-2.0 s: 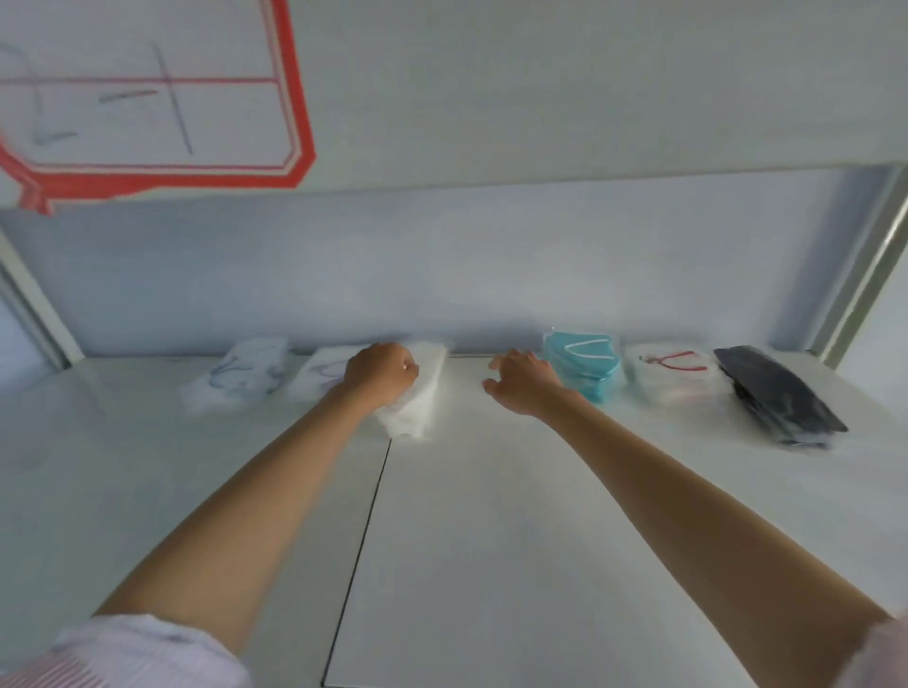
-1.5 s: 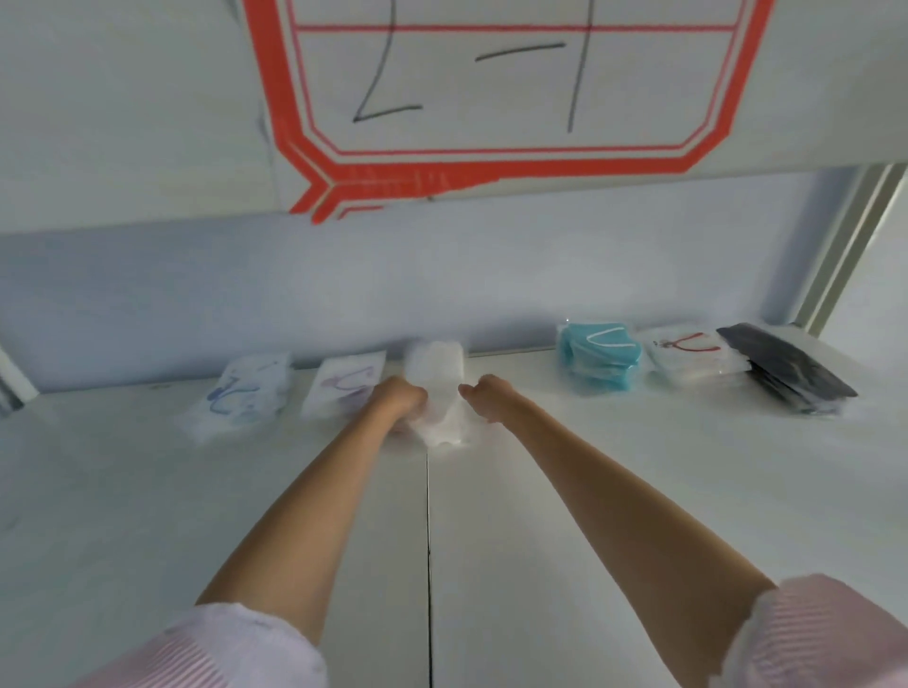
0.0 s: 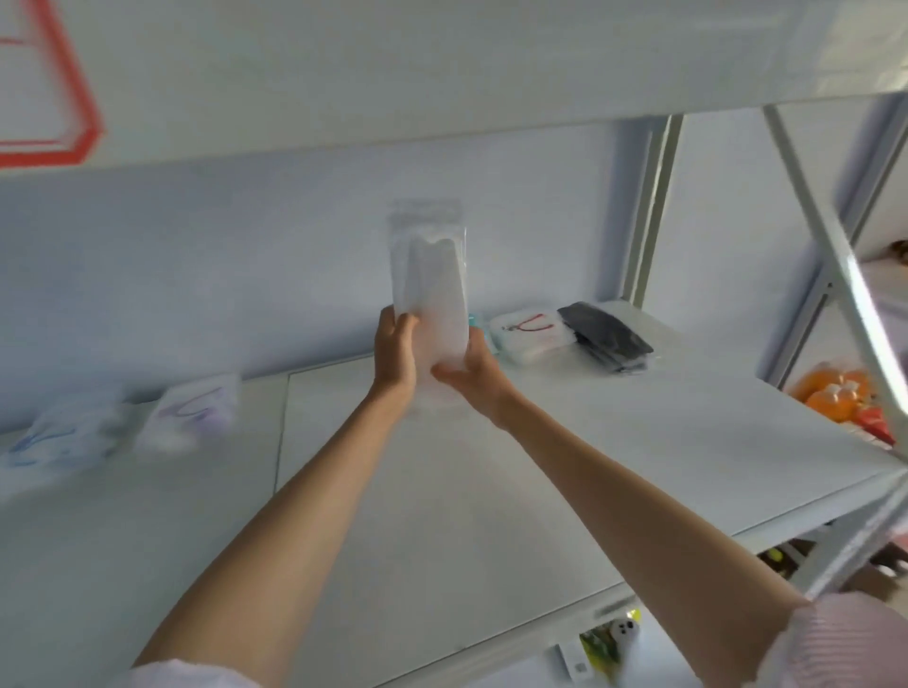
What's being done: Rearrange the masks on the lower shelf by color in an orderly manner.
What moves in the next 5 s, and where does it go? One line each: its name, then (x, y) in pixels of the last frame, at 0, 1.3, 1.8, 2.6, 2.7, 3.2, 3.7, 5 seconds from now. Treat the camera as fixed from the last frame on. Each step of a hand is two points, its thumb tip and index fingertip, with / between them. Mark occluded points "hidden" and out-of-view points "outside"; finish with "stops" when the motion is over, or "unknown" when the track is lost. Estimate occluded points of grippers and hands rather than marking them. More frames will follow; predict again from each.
long pack of plain white masks: (431, 298) (652, 323) stops
pack of white masks with purple loops: (193, 414) (193, 414) (193, 414) (193, 414) (193, 414) (193, 414) (202, 409) (251, 382)
left hand: (413, 317)/(413, 318) (595, 305)/(603, 310) (572, 317)/(570, 332) (352, 364)/(341, 383) (309, 374)/(298, 395) (147, 410)/(138, 423) (182, 408)/(175, 423) (228, 401)/(231, 389)
right hand: (435, 377)/(450, 345) (668, 332)/(677, 332) (672, 307)/(683, 303) (407, 348)/(414, 332) (376, 360)/(390, 346) (244, 394)/(269, 410) (221, 380)/(231, 399) (260, 418)/(277, 397)

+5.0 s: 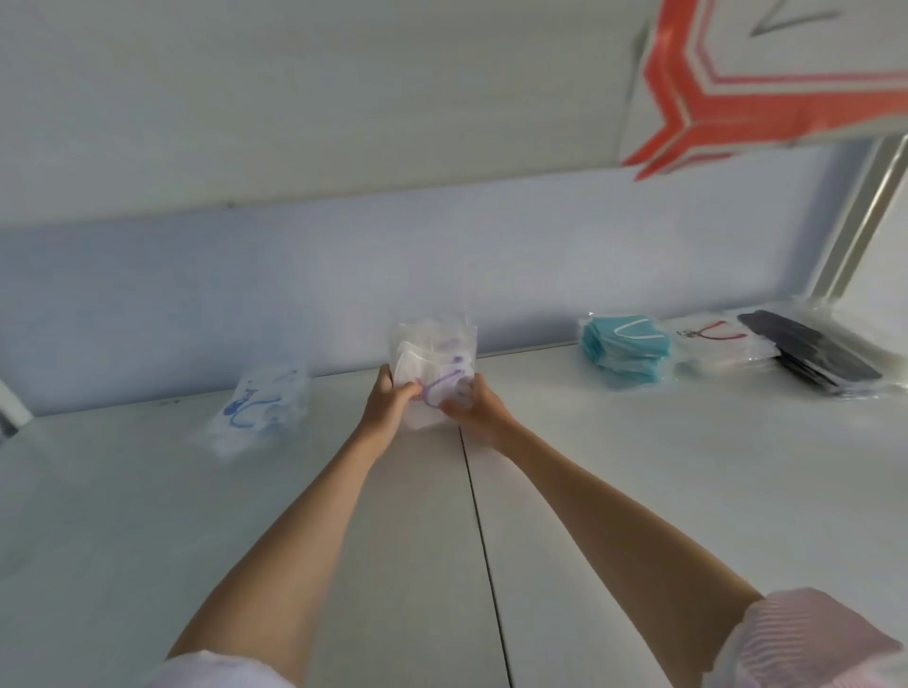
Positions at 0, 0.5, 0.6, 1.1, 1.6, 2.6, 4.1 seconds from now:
pack of white masks with purple loops: (433, 369) (527, 347) (535, 351) (544, 355) (536, 365) stops
pack of white masks with blue loops: (255, 407) (255, 407) (255, 407) (255, 407) (255, 407) (264, 412) (406, 388)
left hand: (420, 386)/(413, 374) (530, 354)/(512, 368) (532, 357)/(512, 367) (534, 358)/(511, 369) (506, 338)/(492, 355) (236, 396)/(232, 418) (385, 407)/(387, 388)
right hand: (440, 406)/(455, 386) (541, 366)/(560, 359) (554, 368)/(566, 365) (566, 364)/(576, 363) (546, 348)/(556, 335) (300, 386)/(317, 404) (422, 427)/(440, 381)

